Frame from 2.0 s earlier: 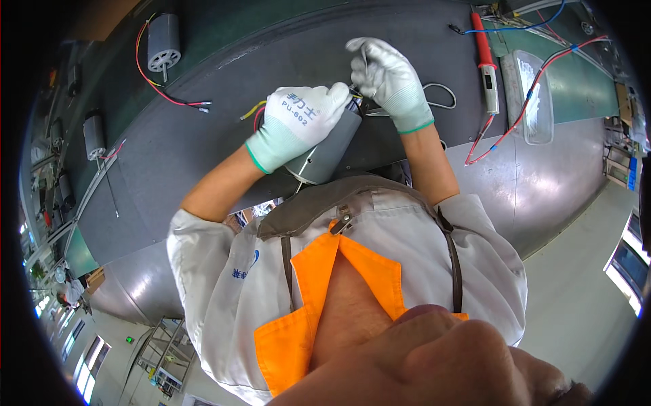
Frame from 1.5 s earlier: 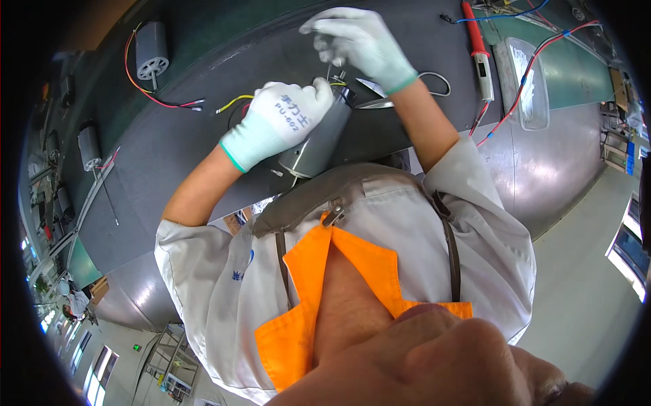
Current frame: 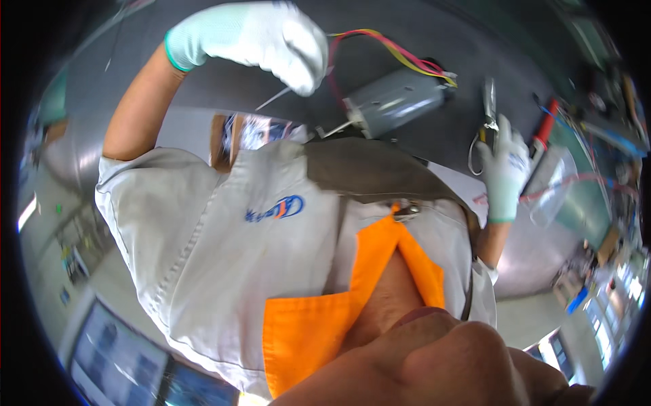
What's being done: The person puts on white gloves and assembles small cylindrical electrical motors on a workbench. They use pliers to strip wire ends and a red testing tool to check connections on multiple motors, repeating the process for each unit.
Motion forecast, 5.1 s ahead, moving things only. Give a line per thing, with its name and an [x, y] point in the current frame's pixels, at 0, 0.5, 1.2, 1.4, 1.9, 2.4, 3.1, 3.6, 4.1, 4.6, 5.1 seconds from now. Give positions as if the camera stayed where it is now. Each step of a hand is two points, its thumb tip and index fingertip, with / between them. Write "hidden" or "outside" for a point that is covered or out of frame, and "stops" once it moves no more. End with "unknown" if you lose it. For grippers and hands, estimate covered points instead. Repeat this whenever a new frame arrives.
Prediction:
gray cylindrical motor with wires: [399, 99] [389, 61] outside stops
gray cylindrical motor with wires: [603, 60] [603, 60] [603, 60] [603, 60] [603, 60] [603, 60] [603, 60] [603, 60] [603, 60] [603, 60] [583, 54]
scissors with yellow grip: [489, 124] [508, 135] stops
red and gray test probe: [541, 137] [541, 137] [541, 137] [541, 137] [541, 137] [541, 137] [474, 38] [440, 23] [546, 131] stops
blue test lead with black clip: [559, 117] [559, 117] [534, 79] [443, 89] [461, 80] [452, 71] [435, 53] [446, 58] [449, 58] [568, 118] [568, 118]
left hand: [326, 78]/[328, 66] [394, 44]/outside [379, 25]/[402, 38] outside/[400, 13] outside/[413, 9] [389, 5]/[413, 23] outside/[389, 8] outside/[384, 4] outside/[381, 12] [423, 97]/[443, 91] [478, 139]/[503, 132]
right hand: [481, 137]/[500, 118] [424, 47]/[406, 59] [547, 93]/[540, 87] [410, 75]/[398, 71] [432, 49]/[428, 11] [417, 45]/[425, 13] [486, 72]/[496, 57] [464, 48]/[470, 39] [456, 61]/[427, 43] [528, 28]/[542, 23] [571, 57]/[585, 64]

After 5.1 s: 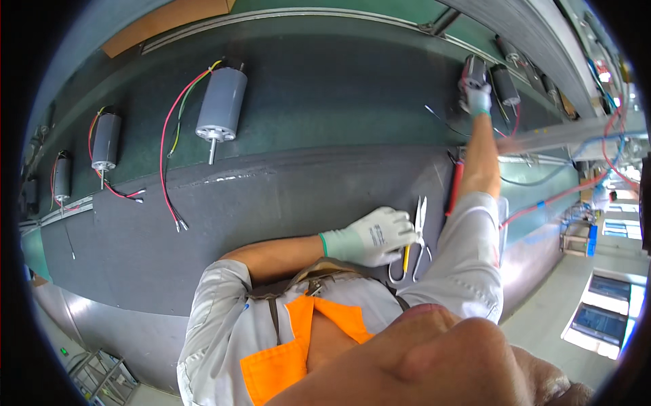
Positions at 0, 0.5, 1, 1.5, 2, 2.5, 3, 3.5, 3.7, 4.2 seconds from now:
gray cylindrical motor with wires: [474, 74] [335, 195] [255, 293] [269, 325] [288, 346] [318, 334] [313, 290] [319, 287] [325, 294] [298, 333]
left hand: [397, 253]/[417, 234] [314, 146]/[308, 116] [232, 216]/[227, 192] [269, 205]/[274, 193] [270, 237]/[268, 207] [298, 206]/[295, 227] [291, 208]/[275, 222] [281, 213]/[270, 219] [287, 218]/[271, 228] [294, 228]/[268, 251]
right hand: [465, 86]/[480, 80] [362, 203]/[373, 160] [296, 220]/[277, 191] [337, 255]/[312, 231] [344, 253]/[318, 245] [251, 311]/[238, 304] [402, 282]/[387, 247] [489, 200]/[488, 199] [497, 205]/[498, 202] [363, 268]/[357, 253]

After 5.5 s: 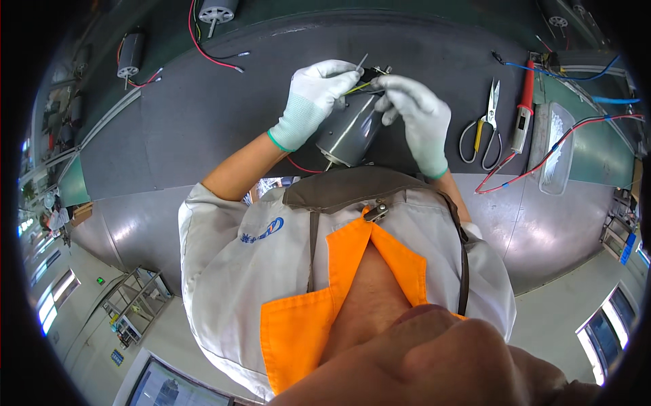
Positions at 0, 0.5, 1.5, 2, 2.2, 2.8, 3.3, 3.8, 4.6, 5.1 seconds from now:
gray cylindrical motor with wires: [352, 124] [360, 127] [372, 133] [374, 132] [368, 133] outside stops
scissors with yellow grip: [488, 119] [488, 119] [488, 119] [488, 119] [488, 119] [473, 152] [444, 120] [468, 116] [434, 131] [434, 131]
blue test lead with black clip: [525, 68] [525, 68] [525, 68] [525, 68] [525, 68] [525, 68] [525, 68] [525, 68] [525, 68] [424, 82]
white zip tie: [360, 65] [384, 74] [411, 71] [426, 111] [405, 83] [416, 48] [416, 53] [253, 177] hidden hidden
left hand: [355, 72]/[359, 72] [373, 80]/[377, 76] [393, 97]/[394, 92] [391, 107]/[395, 101] [387, 110]/[391, 99] [419, 52]/[426, 65] [419, 36]/[428, 51] [272, 148]/[278, 120] outside [329, 78]/[356, 82]
right hand: [391, 96]/[381, 83] [396, 74]/[389, 48] [425, 59]/[422, 58] [440, 75]/[426, 79] [402, 36]/[390, 35] [468, 176]/[482, 152] [432, 139]/[447, 106] [466, 129]/[467, 117] [440, 46]/[432, 37] [404, 85]/[397, 84]

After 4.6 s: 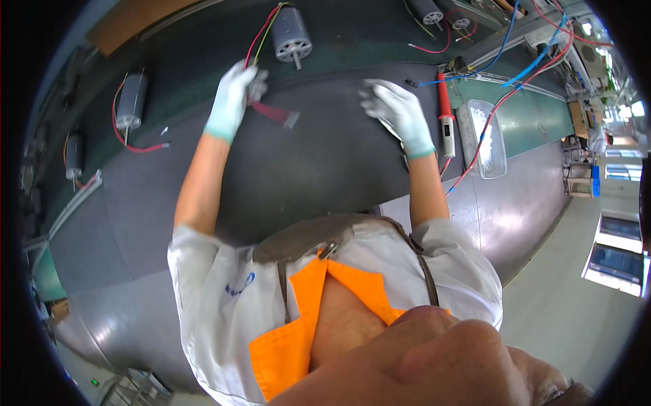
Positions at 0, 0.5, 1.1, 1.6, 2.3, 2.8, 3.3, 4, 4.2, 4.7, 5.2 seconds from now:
gray cylindrical motor with wires: [425, 8] [425, 8] [425, 8] [425, 8] [425, 8] [425, 8] [425, 8] [404, 6] [379, 1] [322, 79] [320, 159]
red and gray test probe: [446, 115] [446, 115] [446, 115] [446, 115] [372, 91] [357, 97] [456, 114] stops
blue test lead with black clip: [439, 81] [375, 117] [380, 142] [376, 139] [344, 133] [358, 131] [381, 122] [462, 72] stops
left hand: [256, 67]/[260, 62] [311, 126]/[328, 128] [324, 100]/[335, 107] [321, 105]/[338, 109] [281, 108]/[298, 108] [292, 112]/[306, 109] [279, 116]/[283, 116] [353, 122]/[349, 98] [350, 119]/[347, 96] [307, 83]/[292, 60] [307, 122]/[303, 101]
right hand: [380, 87]/[371, 82] [361, 124]/[353, 126] [359, 140]/[353, 132] [353, 137]/[349, 128] [390, 110]/[388, 93] [378, 108]/[379, 94] [384, 127]/[370, 122] [405, 19]/[427, 11] [376, 16]/[391, 2] [334, 124]/[327, 91] [340, 126]/[338, 114]

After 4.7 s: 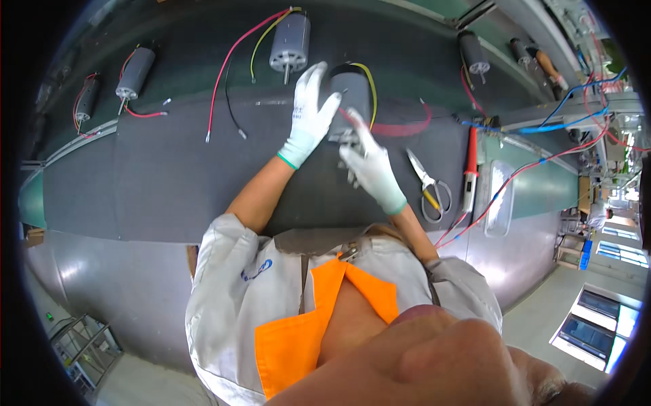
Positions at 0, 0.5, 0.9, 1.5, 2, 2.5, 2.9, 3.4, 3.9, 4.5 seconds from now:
gray cylindrical motor with wires: [349, 104] [323, 185] [323, 185] [316, 185] [314, 199] [320, 201] [324, 202] [320, 206] [309, 207] [321, 209]
white zip tie: hidden hidden hidden hidden hidden hidden [502, 197] [324, 207] [312, 150] [337, 158]
left hand: [333, 100]/[325, 71] [321, 143]/[323, 119] [306, 127]/[297, 158] [313, 140]/[307, 137] [306, 155]/[300, 155] [313, 179]/[291, 173] [316, 170]/[286, 185] [313, 165]/[292, 184] [307, 155]/[304, 156] [330, 164]/[328, 157]
right hand: [347, 151]/[350, 114] [353, 153]/[354, 140] [235, 248]/[239, 235] [503, 187]/[505, 186] [491, 177]/[493, 171] [512, 182]/[514, 179] [517, 182]/[518, 176] [359, 190]/[352, 185] [328, 185]/[319, 178] [345, 161]/[337, 137]

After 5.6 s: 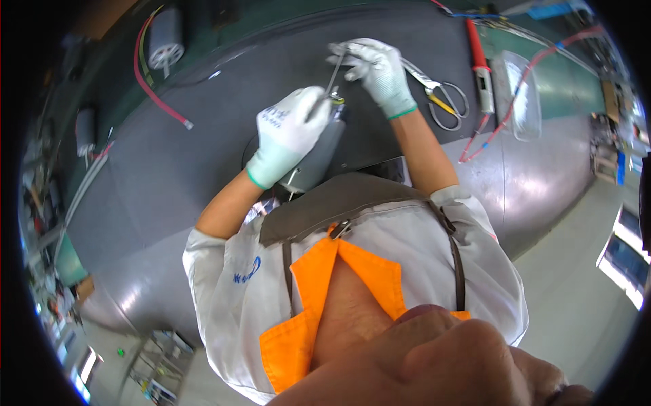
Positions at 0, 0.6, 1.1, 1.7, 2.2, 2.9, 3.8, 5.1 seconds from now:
gray cylindrical motor with wires: [316, 150] [317, 144] [322, 146] [322, 146] [322, 146] [265, 26] outside outside
scissors with yellow grip: [429, 85] [429, 85] [413, 119] [396, 104] [406, 102] hidden [408, 93] [408, 93]
blue test lead with black clip: [474, 16] [474, 16] [474, 16] [474, 16] [474, 16] [474, 16] [402, 91] [364, 76]
white zip tie: [336, 71] [329, 85] [359, 69] [342, 60] [262, 122] hidden hidden hidden
left hand: [325, 105]/[325, 98] [318, 118]/[319, 103] [350, 87]/[353, 85] [340, 38]/[353, 49] [268, 95]/[281, 97] [256, 26]/[240, 17] [288, 69]/[311, 61] [279, 67]/[302, 57]
right hand: [351, 46]/[339, 46] [324, 43]/[314, 49] [424, 139]/[427, 116] [396, 133]/[395, 95] [399, 127]/[407, 95] [309, 14]/[301, 20] [368, 100]/[360, 90] [471, 75]/[484, 60]

